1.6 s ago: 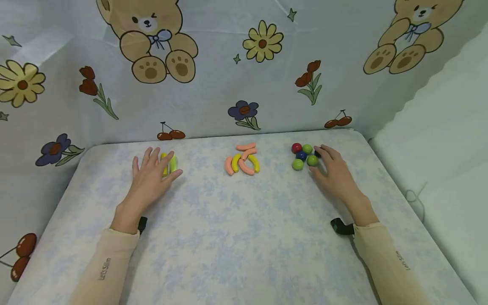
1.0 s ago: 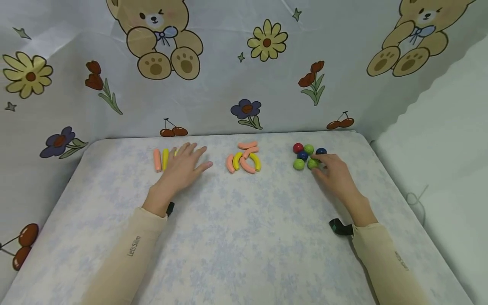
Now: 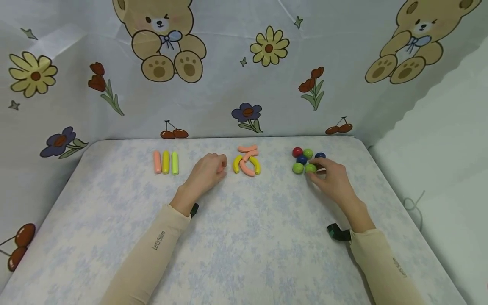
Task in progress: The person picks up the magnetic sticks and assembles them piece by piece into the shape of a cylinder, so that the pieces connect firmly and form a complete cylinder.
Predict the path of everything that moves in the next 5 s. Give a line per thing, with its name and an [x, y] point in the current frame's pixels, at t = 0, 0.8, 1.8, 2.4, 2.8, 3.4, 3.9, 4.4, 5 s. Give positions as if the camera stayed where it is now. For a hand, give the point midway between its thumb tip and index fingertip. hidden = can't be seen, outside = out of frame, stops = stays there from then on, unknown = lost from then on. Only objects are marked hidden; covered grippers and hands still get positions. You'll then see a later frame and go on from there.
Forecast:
pink curved magnetic stick: [225, 169] [226, 176] [224, 189] [211, 192] [205, 192] [209, 195] [222, 196] stops
green magnetic ball: [310, 169] [261, 181] [240, 181] [225, 181] [219, 180] [219, 179] [223, 178] stops
green magnetic ball: [297, 169] [297, 169] [297, 169] [296, 167] [295, 173] [265, 190] [241, 198] [235, 202] [236, 204]
left hand: [228, 171] [230, 177] [236, 183] [221, 185] [215, 185] [219, 183] [228, 182] stops
right hand: [313, 169] [262, 182] [253, 175] [294, 167] [296, 173] [266, 190] [241, 199] [235, 202] [247, 186]

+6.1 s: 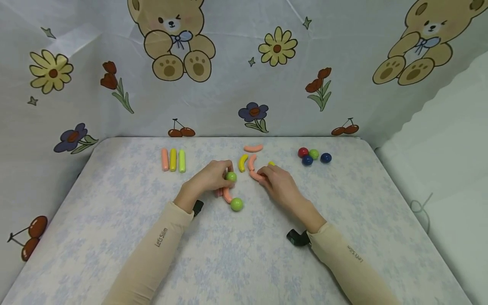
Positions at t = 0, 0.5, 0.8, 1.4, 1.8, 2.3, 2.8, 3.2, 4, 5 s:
pink curved magnetic stick: [226, 195] [225, 194] [224, 195] [230, 198] [231, 199] [222, 197] [217, 197] [216, 197] [230, 204] [229, 208]
green magnetic ball: [231, 176] [229, 177] [232, 178] [238, 181] [238, 180] [225, 176] hidden hidden hidden [220, 194]
green magnetic ball: [236, 204] [234, 204] [232, 206] [240, 212] [241, 212] [236, 206] [230, 204] [228, 207] [246, 209] [245, 208]
pink curved magnetic stick: [256, 177] [258, 178] [251, 180] [251, 182] [248, 183] [240, 178] [236, 178] [237, 180] [243, 179] [235, 180]
dark blue magnetic ball: [307, 160] [307, 160] [307, 160] [307, 160] [307, 160] [306, 160] [304, 160] [299, 164] [257, 184] [247, 183]
left hand: [236, 181] [235, 182] [237, 183] [246, 184] [248, 186] [233, 182] [234, 181] [237, 183] [245, 182] [243, 182]
right hand: [260, 178] [262, 179] [255, 180] [252, 184] [257, 180] [299, 154] [305, 159] [299, 163] [257, 185] [275, 168]

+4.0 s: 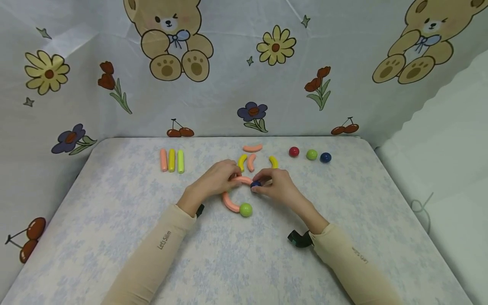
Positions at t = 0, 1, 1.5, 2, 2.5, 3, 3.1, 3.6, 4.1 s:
pink curved magnetic stick: [229, 204] [228, 208] [232, 209] [240, 209] [242, 209] [248, 205] [250, 203] [254, 198] [253, 199]
green magnetic ball: hidden [219, 195] [219, 196] [225, 198] [227, 200] [233, 203] [235, 203] [239, 204] [238, 205]
green magnetic ball: [246, 209] [244, 208] [249, 205] [256, 202] [258, 201] [256, 194] [256, 192] [257, 184] [256, 185]
pink curved magnetic stick: [242, 180] [234, 180] [234, 180] [234, 180] [231, 181] [229, 187] [228, 188] [227, 193] [226, 194]
dark blue magnetic ball: [256, 184] [246, 184] [245, 181] [245, 179] [243, 177] [239, 177] [236, 176] [230, 177] [229, 178]
yellow curved magnetic stick: [274, 162] [272, 163] [270, 172] [257, 183] [255, 182] [248, 178] [245, 176] stops
left hand: [244, 183] [242, 183] [240, 183] [238, 183] [236, 183] [231, 189] [230, 189] [225, 192] [185, 155]
right hand: [257, 186] [274, 168] [275, 175] [262, 186] [255, 185] [243, 190] [245, 189] stops

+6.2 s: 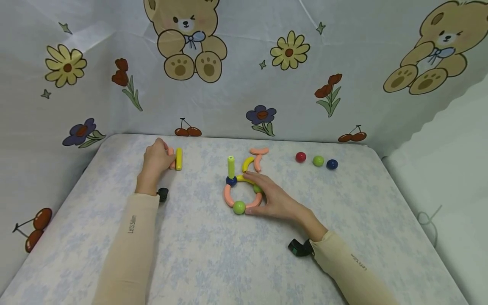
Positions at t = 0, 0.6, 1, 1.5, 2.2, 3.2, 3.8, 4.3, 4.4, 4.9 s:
pink curved magnetic stick: [255, 202] [252, 199] [245, 196] [240, 195] [233, 200] [233, 202] [229, 204] [225, 204] stops
green magnetic ball: [239, 208] [236, 202] [229, 196] [225, 193] [221, 194] [221, 194] [219, 192] [218, 190] stops
green magnetic ball: [257, 188] [256, 187] [252, 184] [249, 184] [249, 188] [249, 195] [245, 201] [242, 204] stops
pink curved magnetic stick: [227, 195] [226, 190] [223, 183] [224, 174] [224, 174] [227, 176] stops
dark blue magnetic ball: [231, 180] [233, 176] [231, 170] [231, 168] [231, 170] [236, 172] [239, 175] stops
yellow curved magnetic stick: [246, 179] [247, 175] [242, 172] [241, 170] [244, 176] [248, 181] [248, 183] [248, 191] stops
light green straight magnetic stick: [231, 167] [233, 162] [231, 157] [232, 154] [233, 156] [238, 158] [241, 161] [244, 164] stops
pink straight magnetic stick: [172, 158] [173, 147] [200, 155] [222, 179] [219, 180] [218, 180] [217, 178] stops
left hand: [172, 153] [174, 146] [203, 154] [226, 180] [224, 192] [221, 193] [218, 189] [219, 188] [218, 188] [196, 166]
right hand: [247, 194] [246, 190] [241, 185] [238, 184] [239, 181] [244, 181] [247, 183] [250, 185] [249, 183] [245, 179]

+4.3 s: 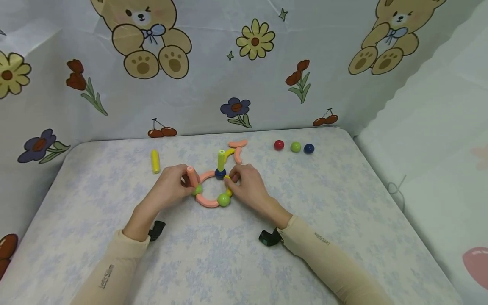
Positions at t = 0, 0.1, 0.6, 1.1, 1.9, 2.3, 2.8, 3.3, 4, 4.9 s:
pink curved magnetic stick: [207, 202] [206, 203] [206, 202] [203, 205] [199, 196] [199, 190] [198, 191] [196, 192] [191, 196] [204, 207]
green magnetic ball: [197, 189] [198, 189] [195, 190] [195, 191] [197, 181] [200, 175] [199, 175] [198, 176] [194, 179] [212, 190]
green magnetic ball: [223, 200] [224, 200] [223, 200] [221, 205] [215, 201] [214, 197] [214, 199] [209, 201] [204, 205] [213, 220]
pink curved magnetic stick: [207, 175] [206, 175] [206, 176] [207, 178] [211, 172] [215, 169] [215, 169] [212, 171] [209, 174] [227, 188]
dark blue magnetic ball: [220, 174] [220, 174] [219, 174] [222, 177] [227, 175] [229, 174] [229, 175] [226, 178] [223, 182] [239, 202]
yellow curved magnetic stick: [229, 186] [228, 187] [228, 186] [229, 194] [228, 192] [227, 192] [226, 192] [223, 194] [220, 197] [231, 218]
light green straight magnetic stick: [221, 160] [221, 160] [221, 161] [224, 165] [228, 164] [229, 163] [229, 163] [226, 166] [223, 171] [240, 192]
pink straight magnetic stick: [193, 176] [192, 177] [192, 177] [192, 178] [196, 167] [199, 161] [199, 162] [196, 163] [192, 166] [212, 178]
yellow straight magnetic stick: [156, 161] [156, 161] [153, 154] [159, 166] [168, 163] [191, 164] [211, 185] [207, 188] [202, 192] [212, 209]
left hand: [198, 187] [197, 187] [172, 167] [160, 174] [169, 161] [194, 165] [221, 186] [196, 180] [198, 178] [215, 191]
right hand: [230, 180] [229, 179] [225, 175] [225, 176] [228, 174] [230, 173] [229, 174] [227, 177] [233, 175] [277, 148]

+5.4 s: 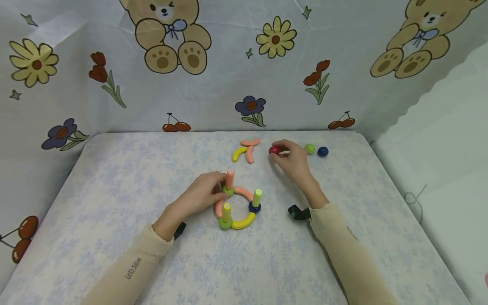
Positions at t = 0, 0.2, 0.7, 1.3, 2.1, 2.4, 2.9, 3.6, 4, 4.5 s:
pink curved magnetic stick: [218, 208] [218, 209] [218, 209] [219, 210] [217, 206] [217, 205] [215, 202] [210, 195] stops
green magnetic ball: [228, 191] [229, 192] [229, 192] [230, 192] [227, 189] [227, 189] [224, 185] [214, 179] stops
green magnetic ball: [226, 223] [226, 223] [226, 224] [226, 224] [225, 220] [225, 219] [225, 215] [224, 206] stops
pink curved magnetic stick: [243, 191] [244, 192] [244, 193] [244, 192] [241, 188] [240, 188] [237, 184] [229, 175] stops
dark blue magnetic ball: [255, 207] [255, 207] [255, 208] [255, 207] [253, 203] [252, 202] [249, 195] [243, 182] stops
yellow curved magnetic stick: [245, 223] [245, 223] [245, 223] [245, 223] [243, 219] [243, 218] [242, 212] [239, 200] stops
light green straight magnetic stick: [257, 197] [257, 198] [258, 198] [258, 198] [255, 193] [254, 192] [251, 184] [244, 171] stops
pink straight magnetic stick: [230, 180] [230, 180] [230, 182] [229, 182] [226, 179] [225, 178] [221, 174] [213, 168] stops
yellow straight magnetic stick: [226, 212] [226, 212] [228, 213] [228, 213] [226, 209] [225, 207] [225, 202] [224, 193] stops
red magnetic ball: [274, 151] [258, 153] [230, 167] [230, 169] [226, 165] [225, 164] [221, 160] [212, 153] stops
dark blue magnetic ball: [323, 152] [323, 152] [323, 152] [323, 152] [323, 152] [323, 151] [325, 147] [274, 140] [247, 157] [245, 160]
left hand: [232, 194] [232, 193] [232, 194] [234, 193] [230, 191] [230, 189] [227, 185] [219, 177] stops
right hand: [275, 150] [259, 151] [236, 166] [241, 160] [316, 137] [327, 145] [328, 144] [278, 139] [250, 156] [248, 161]

